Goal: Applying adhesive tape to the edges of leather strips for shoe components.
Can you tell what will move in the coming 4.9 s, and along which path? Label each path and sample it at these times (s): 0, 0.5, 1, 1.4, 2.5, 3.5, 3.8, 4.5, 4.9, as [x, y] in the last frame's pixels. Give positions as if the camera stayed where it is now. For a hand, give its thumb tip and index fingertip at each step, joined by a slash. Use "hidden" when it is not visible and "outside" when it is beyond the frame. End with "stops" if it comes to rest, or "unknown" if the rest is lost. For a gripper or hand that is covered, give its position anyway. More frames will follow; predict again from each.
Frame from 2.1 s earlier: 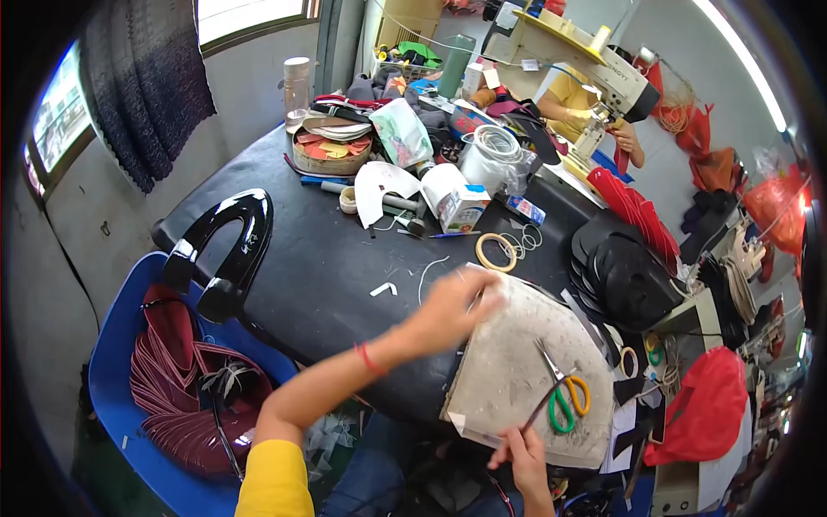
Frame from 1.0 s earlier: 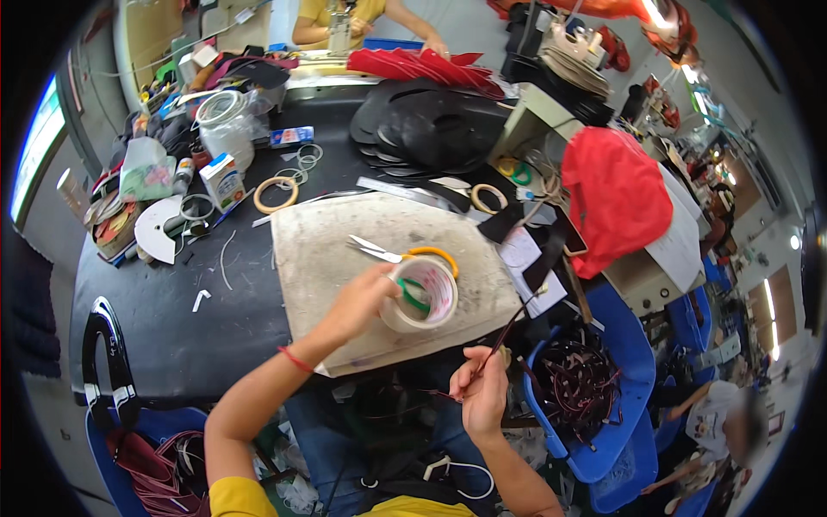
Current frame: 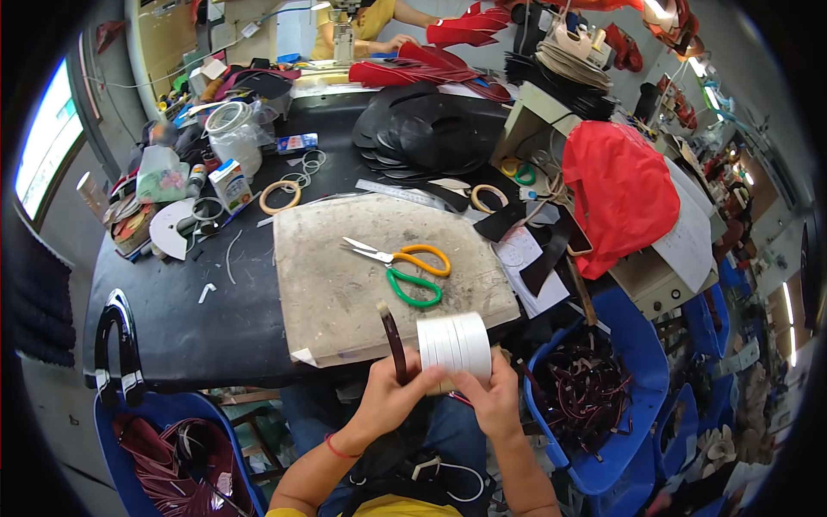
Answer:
stack of white tape rolls: [457, 348] [502, 263] [498, 272] stops
thin white tape roll: [424, 352] [430, 328] [430, 361] [423, 357] [398, 403] [493, 408] [532, 445] [521, 453] [504, 452]
thin white tape roll: [432, 350] [437, 327] [478, 349] [519, 249] [505, 254] stops
maroon leather strip: [397, 355] [402, 344] [376, 357] [395, 381] [296, 483] [445, 419] [469, 430] [469, 478] [455, 450]
left hand: [434, 366]/[434, 369] [439, 354]/[450, 353] [419, 362]/[422, 362] [414, 380]/[416, 370] [232, 494]/[217, 489] [456, 416]/[462, 399] [482, 426]/[485, 413] [482, 461]/[501, 452] [465, 448]/[473, 437]
right hand: [453, 372]/[458, 353] [484, 285]/[495, 267] [498, 358]/[487, 367] [517, 279]/[519, 262] [431, 413]/[409, 410] [524, 419]/[515, 400] [544, 461]/[540, 440] [531, 459]/[526, 445] [491, 457]/[496, 442]

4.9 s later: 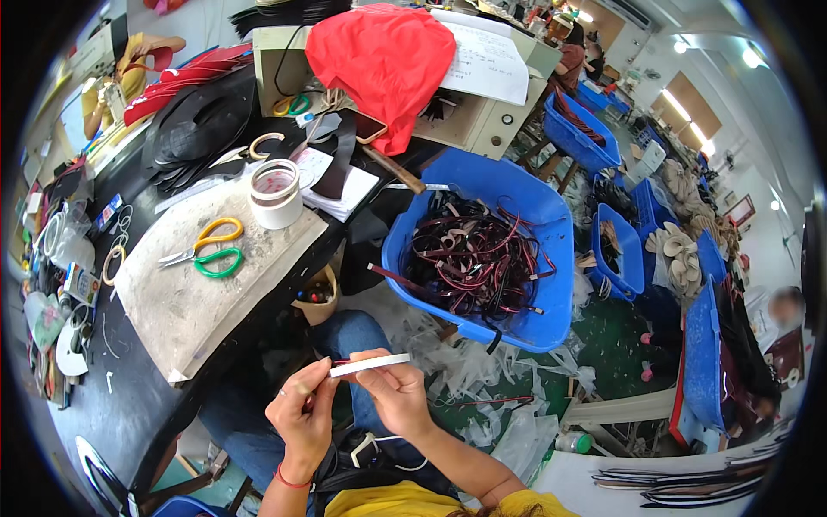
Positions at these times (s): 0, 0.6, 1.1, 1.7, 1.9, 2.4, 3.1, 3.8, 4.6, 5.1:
thin white tape roll: [370, 364] [316, 363] [390, 349] [558, 390] [541, 375] [411, 366] [400, 379] [415, 365] [417, 355] [413, 351]
maroon leather strip: [318, 388] [241, 339] [300, 369] [338, 382] [374, 374] [355, 374] [393, 382] [371, 379] [346, 389] [328, 408]
left hand: [331, 380]/[323, 366] [283, 335]/[288, 334] [256, 342]/[232, 317] [234, 309]/[269, 308] [348, 339]/[363, 342] [325, 378]/[330, 376] [340, 390]/[355, 380] [347, 391]/[351, 384] [265, 416]/[263, 421] [210, 448]/[206, 444]
right hand: [358, 377]/[350, 359] [333, 415]/[337, 370] [348, 345]/[358, 337] [548, 371]/[557, 365] [521, 352]/[527, 348] [378, 358]/[390, 348] [360, 380]/[353, 375] [385, 371]/[385, 369] [393, 362]/[383, 372] [388, 360]/[379, 371]

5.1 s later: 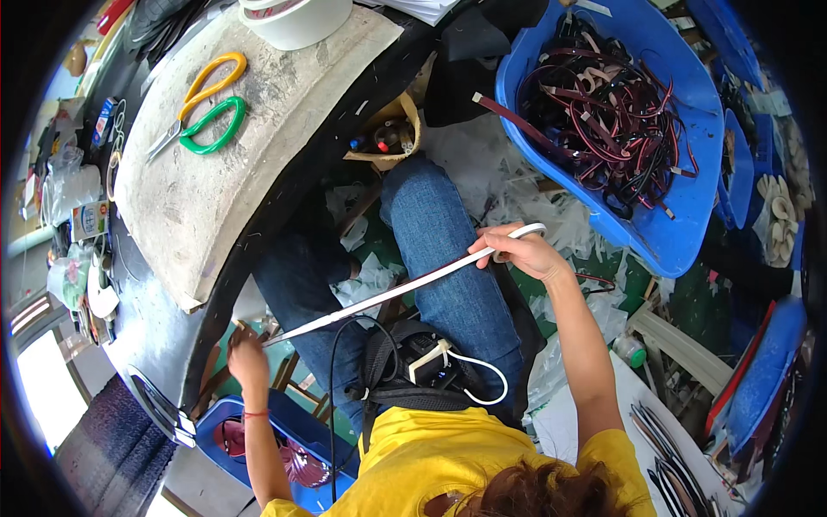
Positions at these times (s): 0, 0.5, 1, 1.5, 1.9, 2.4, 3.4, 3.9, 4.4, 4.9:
maroon leather strip: [394, 291] [425, 271] [382, 288] [418, 274] [364, 291] [430, 268] [420, 270] [356, 299] [444, 266] [374, 292]
left hand: [254, 340]/[251, 335] [407, 282]/[395, 291] [252, 336]/[250, 334] [402, 284]/[391, 287] [236, 338]/[234, 342] [423, 274]/[409, 276] [412, 278]/[400, 282] [229, 354]/[224, 356] [436, 272]/[422, 274] [281, 329]/[276, 333]

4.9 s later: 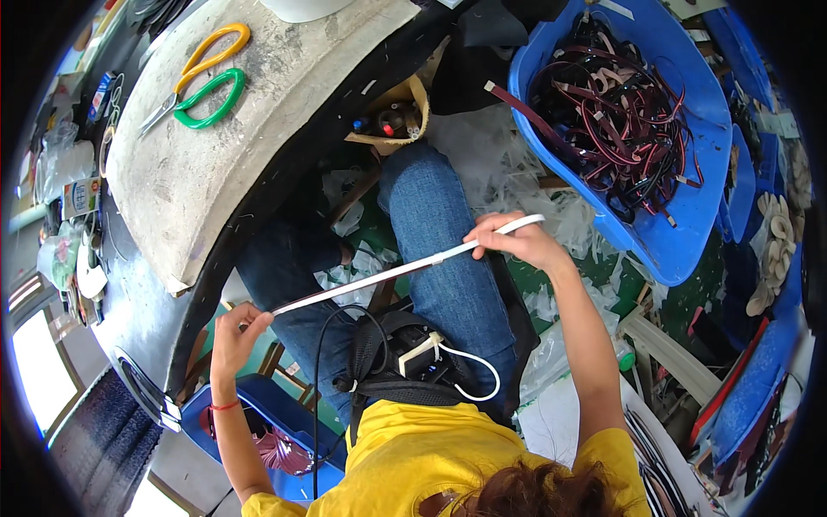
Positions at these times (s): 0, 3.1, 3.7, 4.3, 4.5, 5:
maroon leather strip: [368, 280] [400, 368] stops
long maroon leather strip: [523, 110] [272, 73] [259, 2] [321, 191] outside [305, 243]

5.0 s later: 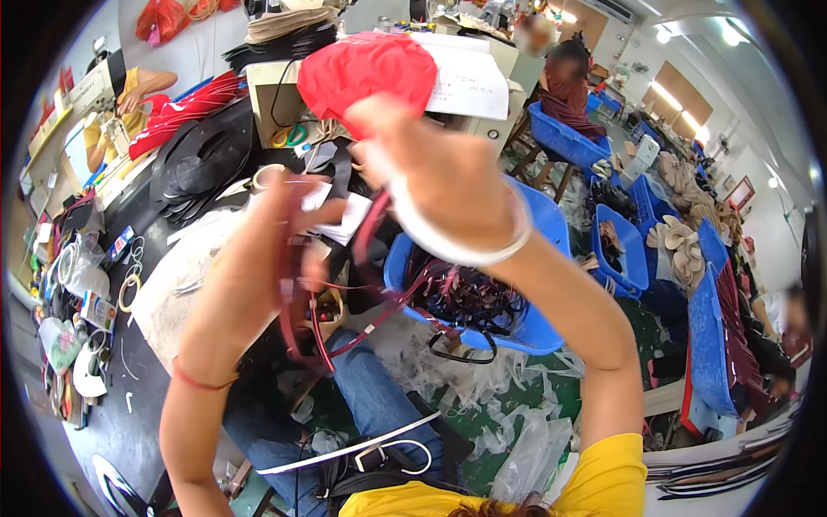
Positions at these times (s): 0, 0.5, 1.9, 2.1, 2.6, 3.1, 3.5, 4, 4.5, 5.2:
thin white tape roll: [459, 239] [597, 132] [651, 248] [511, 358] [428, 289] [685, 72] [724, 274] [521, 393] [410, 374] [554, 373]
long maroon leather strip: [304, 330] [318, 294] [329, 315] [267, 342] [243, 343] [324, 206] [341, 341] [395, 417] [353, 359] [366, 388]
left hand: [278, 183]/[328, 205] [100, 280]/[114, 286] [42, 320]/[47, 321] [40, 320]/[48, 331] unknown
right hand: [385, 138]/[385, 107] [553, 97]/[564, 107] [613, 218]/[616, 221] [448, 380]/[458, 346] [407, 281]/[412, 266] [636, 2]/[648, 4] [682, 228]/[686, 218] [482, 391]/[492, 362] [393, 359]/[389, 339] [536, 348]/[545, 344]

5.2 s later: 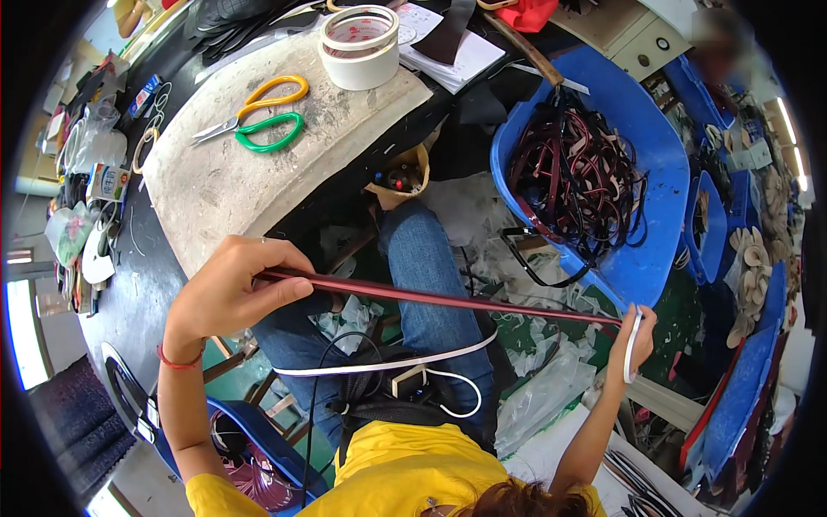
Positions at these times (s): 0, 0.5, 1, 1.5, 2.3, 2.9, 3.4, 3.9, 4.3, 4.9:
thin white tape roll: [632, 345] [488, 305] [521, 299] [481, 308] [495, 302] [498, 283] [482, 275] [477, 273] stops
long maroon leather strip: [433, 300] [435, 299] [448, 291] [422, 305] [438, 299] [387, 307] [370, 321] [386, 308] [340, 322] [402, 302]
left hand: [306, 285]/[306, 276] [427, 304]/[424, 300] [411, 309]/[421, 296] [411, 310]/[422, 293] [420, 305]/[417, 305] [299, 320]/[300, 323] [289, 318]/[287, 315] [343, 325]/[333, 328] [217, 362]/[213, 363] [370, 316]/[359, 320]
right hand: [627, 308]/[637, 307] [450, 276]/[460, 264] [490, 265]/[491, 258] [438, 301]/[424, 261] [454, 296]/[456, 291] [468, 281]/[454, 292] [447, 281]/[436, 292] [447, 276]/[433, 288] [441, 277]/[427, 288] [447, 271]/[433, 287]

